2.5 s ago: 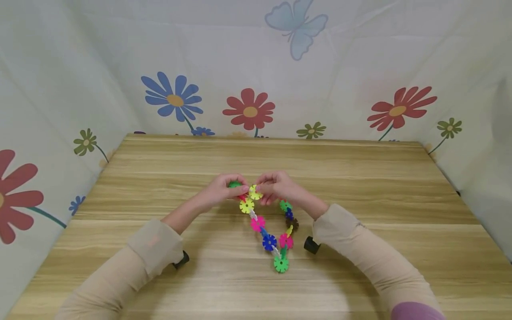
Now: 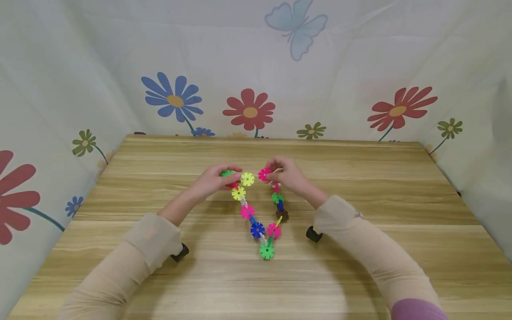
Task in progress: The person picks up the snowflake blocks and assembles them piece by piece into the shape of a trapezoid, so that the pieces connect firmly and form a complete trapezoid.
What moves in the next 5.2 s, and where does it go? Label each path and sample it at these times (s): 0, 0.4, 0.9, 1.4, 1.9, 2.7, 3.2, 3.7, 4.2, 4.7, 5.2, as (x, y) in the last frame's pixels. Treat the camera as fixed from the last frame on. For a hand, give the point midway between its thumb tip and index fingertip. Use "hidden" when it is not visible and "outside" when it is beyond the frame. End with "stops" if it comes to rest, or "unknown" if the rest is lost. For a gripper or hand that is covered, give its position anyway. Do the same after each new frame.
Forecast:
multicolored snowflake block assembly: (258, 211) (259, 211) (260, 211) (264, 214) (269, 216) (272, 216) (273, 215) (272, 215) (272, 216) stops
pink snowflake block: (264, 175) (261, 179) (259, 180) (259, 185) (263, 185) (262, 189) (262, 189) (262, 190) (261, 189) stops
left hand: (237, 173) (238, 173) (239, 174) (241, 179) (246, 182) (251, 189) (252, 189) (252, 189) (252, 188) (250, 186) (249, 186)
right hand: (261, 173) (258, 177) (257, 181) (257, 185) (259, 186) (266, 179) (269, 179) (266, 178) (268, 174) (265, 177) (264, 180)

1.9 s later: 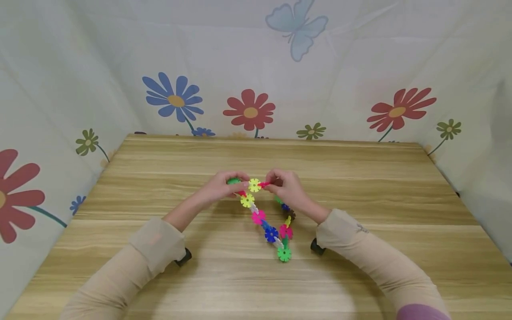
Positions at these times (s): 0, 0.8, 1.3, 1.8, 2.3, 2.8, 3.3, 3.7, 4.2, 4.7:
right hand: (259, 186) (266, 179) (269, 179) (266, 178) (268, 174) (265, 177) (264, 180) (264, 183) stops

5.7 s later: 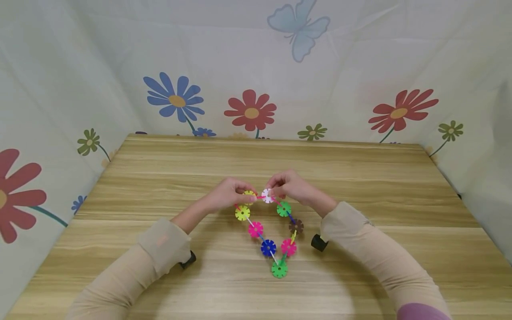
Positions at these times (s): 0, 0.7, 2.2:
multicolored snowflake block assembly: (268, 226) (263, 215) hidden
pink snowflake block: (259, 196) (249, 188) hidden
left hand: (253, 196) (243, 185) unknown

